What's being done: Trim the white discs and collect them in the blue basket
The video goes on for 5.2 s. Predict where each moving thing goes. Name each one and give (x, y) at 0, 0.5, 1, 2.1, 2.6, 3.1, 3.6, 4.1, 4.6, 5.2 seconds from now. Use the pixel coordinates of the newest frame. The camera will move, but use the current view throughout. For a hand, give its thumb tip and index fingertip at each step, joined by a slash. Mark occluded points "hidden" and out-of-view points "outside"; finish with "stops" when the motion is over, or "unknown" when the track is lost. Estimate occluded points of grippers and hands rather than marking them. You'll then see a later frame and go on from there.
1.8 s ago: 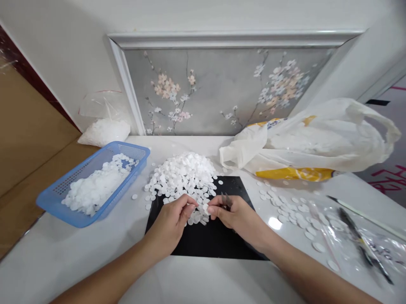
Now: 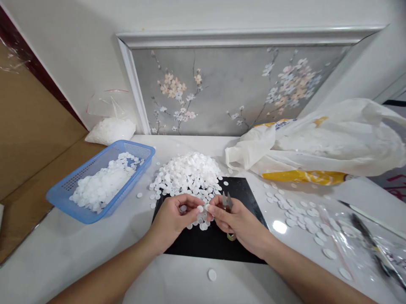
metal thread snips: (228, 209) (229, 208) (227, 212) hidden hidden (235, 213) (221, 226) (219, 228) (219, 228) hidden
small handful of white discs: (200, 209) (201, 209) (202, 214) (196, 224) (182, 223) (196, 224) (209, 226) (209, 227) (209, 228) (207, 223)
left hand: (201, 208)/(204, 205) (202, 206)/(203, 209) (208, 216)/(203, 209) (196, 196)/(206, 216) (189, 199)/(192, 214) (214, 223)/(213, 231) (213, 226)/(212, 225) (213, 227)/(212, 229) (214, 225)/(211, 228) (214, 223)/(214, 224)
right hand: (208, 204)/(214, 213) (209, 210)/(218, 209) (204, 211)/(210, 220) (202, 209)/(208, 219) (191, 206)/(192, 216) (220, 206)/(224, 228) (227, 228)/(211, 211) (227, 233)/(213, 216) (227, 233)/(212, 217) (262, 192)/(249, 174)

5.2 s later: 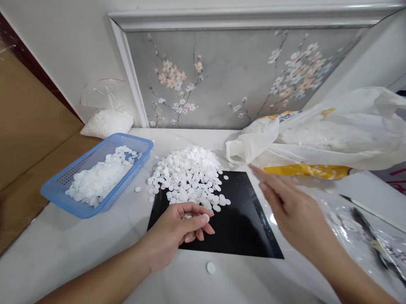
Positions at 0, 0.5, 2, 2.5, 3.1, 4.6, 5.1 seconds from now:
small handful of white discs: hidden hidden (207, 216) (204, 217) (196, 210) hidden hidden
left hand: (212, 218)/(213, 218) (101, 165)/(102, 167) (208, 212)/(211, 206) (205, 206)/(209, 204) (200, 205)/(200, 202) (195, 213)/(199, 209) (235, 299)/(239, 292)
right hand: (262, 186)/(250, 167) (259, 190)/(261, 195) (212, 208)/(217, 216) (219, 202)/(227, 211) (231, 218)/(210, 214) (220, 209)/(217, 209) (216, 213)/(215, 212)

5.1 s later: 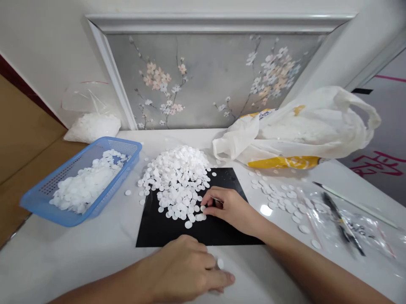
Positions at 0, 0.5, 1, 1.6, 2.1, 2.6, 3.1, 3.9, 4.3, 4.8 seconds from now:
metal thread snips: (217, 203) (218, 195) (222, 192) (225, 197) (231, 191) (226, 192) (229, 185) (227, 193) (225, 197) (223, 203)
small handful of white discs: hidden hidden hidden (183, 216) (174, 219) (168, 216) (172, 217) (178, 220) (198, 218) (191, 213)
left hand: (224, 288)/(228, 282) (224, 274)/(217, 264) (202, 216)/(196, 221) (189, 207)/(197, 200) (188, 203)/(193, 200) (182, 200)/(185, 199) (181, 198)/(185, 201) (187, 205)/(193, 215) (202, 220)/(197, 226) (196, 216)/(190, 218)
right hand: (205, 210)/(204, 209) (208, 200)/(212, 204) (209, 202)/(212, 204) (217, 199)/(209, 203) (220, 197)/(218, 200) (214, 201)/(218, 200) (222, 191)/(221, 192) (219, 201)/(221, 200) (203, 224)/(206, 225) (208, 199)/(211, 212)

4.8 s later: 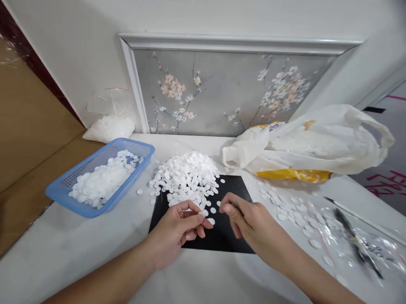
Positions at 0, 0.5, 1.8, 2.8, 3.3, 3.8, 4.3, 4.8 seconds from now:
metal thread snips: (235, 207) (211, 212) (211, 213) (227, 208) (236, 202) (229, 207) (225, 218) (226, 212)
small handful of white discs: (204, 214) (199, 211) (201, 216) (208, 213) (204, 217) (200, 221) (196, 225) (188, 220)
left hand: (208, 217)/(202, 218) (203, 209)/(205, 209) (208, 216)/(208, 215) (206, 214)/(208, 209) (198, 204)/(196, 214) (201, 211)/(205, 210) (203, 205)/(210, 221) (197, 201)/(201, 212)
right hand: (221, 202)/(222, 215) (216, 216)/(204, 197) (220, 215)/(205, 202) (212, 209)/(216, 208) (220, 198)/(220, 207) (214, 211)/(217, 214) (210, 216)/(209, 221) (215, 212)/(212, 215)

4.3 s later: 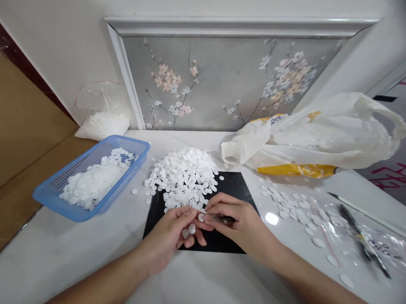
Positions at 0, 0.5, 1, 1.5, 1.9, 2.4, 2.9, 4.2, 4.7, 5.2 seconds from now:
metal thread snips: (223, 220) (224, 212) (218, 227) (223, 216) (224, 215) (224, 219) (225, 206) (219, 216) (219, 216) (223, 213)
small handful of white discs: (192, 228) (184, 222) (189, 226) (180, 217) (185, 222) (186, 220) (186, 220) (181, 223) hidden hidden
left hand: (200, 206)/(207, 223) (193, 202)/(197, 213) (194, 202)/(204, 215) (190, 203)/(190, 205) (195, 204)/(199, 214) (204, 218)/(201, 214) (202, 219)/(204, 211) (192, 204)/(194, 211) (196, 225)/(194, 226) (191, 213)/(190, 221)
right hand: (207, 218)/(206, 223) (213, 212)/(210, 215) (210, 225)/(205, 233) (212, 219)/(211, 221) (214, 216)/(218, 220) (210, 217)/(210, 225) (207, 213)/(210, 220) (213, 222)/(214, 224) (213, 223)/(214, 225) (210, 218)/(214, 223)

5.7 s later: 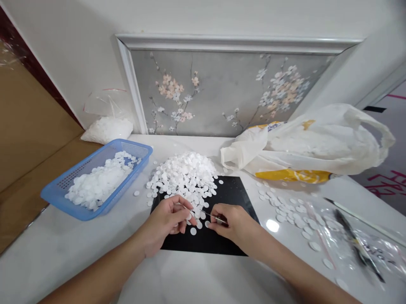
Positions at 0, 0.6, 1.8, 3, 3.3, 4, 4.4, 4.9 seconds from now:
metal thread snips: (219, 219) (215, 219) (220, 214) (217, 221) (223, 218) (219, 211) (226, 209) (209, 219)
left hand: (194, 210)/(190, 211) (197, 207)/(197, 213) (194, 220)/(191, 223) (192, 220)/(192, 223) (188, 214)/(183, 212) (191, 228)/(191, 225) (192, 219)/(186, 222) (185, 204)/(183, 206)
right hand: (211, 223)/(214, 227) (209, 224)/(212, 225) (210, 215)/(208, 220) (209, 229)/(211, 229) (214, 222)/(217, 223) (208, 214)/(211, 220) (210, 212)/(214, 212) (198, 219)/(204, 228)

